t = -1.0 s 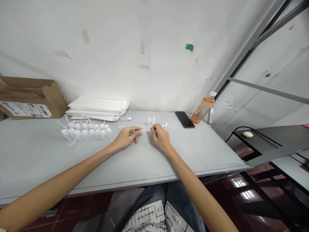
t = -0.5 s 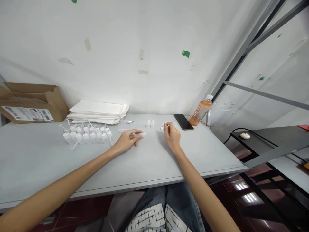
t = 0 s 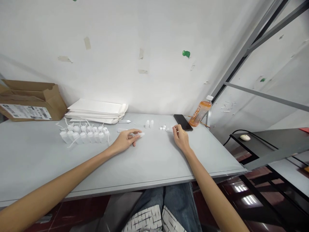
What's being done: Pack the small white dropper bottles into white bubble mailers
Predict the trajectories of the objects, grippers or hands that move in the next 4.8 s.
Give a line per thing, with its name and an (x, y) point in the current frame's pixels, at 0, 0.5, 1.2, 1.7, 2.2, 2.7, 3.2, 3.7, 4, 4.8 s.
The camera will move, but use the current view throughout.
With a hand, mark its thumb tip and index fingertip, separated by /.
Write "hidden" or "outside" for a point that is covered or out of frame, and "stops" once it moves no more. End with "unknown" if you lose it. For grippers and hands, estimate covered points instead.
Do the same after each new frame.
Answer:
small white dropper bottle: (141, 135) (142, 134) (141, 131) (147, 132) (160, 122) (156, 124) stops
thin translucent plastic tube: (122, 130) (122, 130) (122, 130) (128, 131) (133, 132) (136, 133) (142, 135) (141, 131) (135, 133) (135, 135)
tiny dropper tip: (174, 128) (168, 132) hidden hidden hidden hidden hidden hidden hidden hidden
small white cap: hidden hidden hidden hidden hidden hidden hidden hidden (150, 130) (139, 134)
left hand: (142, 135)/(141, 134) (141, 135)/(141, 130) (141, 134)/(139, 129) (140, 133)/(139, 129) (126, 135)/(132, 132) (131, 134)/(135, 134) (137, 136)/(141, 135) (138, 133)/(141, 132) (139, 133)/(141, 131) (136, 137)/(141, 132)
right hand: (174, 128)/(173, 130) (170, 131)/(169, 131) (142, 134)/(143, 135) (143, 129)/(144, 130) (159, 119)/(158, 120) (156, 123)/(155, 122) (156, 125)/(155, 122) (155, 122)/(158, 119) (146, 127)/(147, 132) (140, 137)/(139, 138)

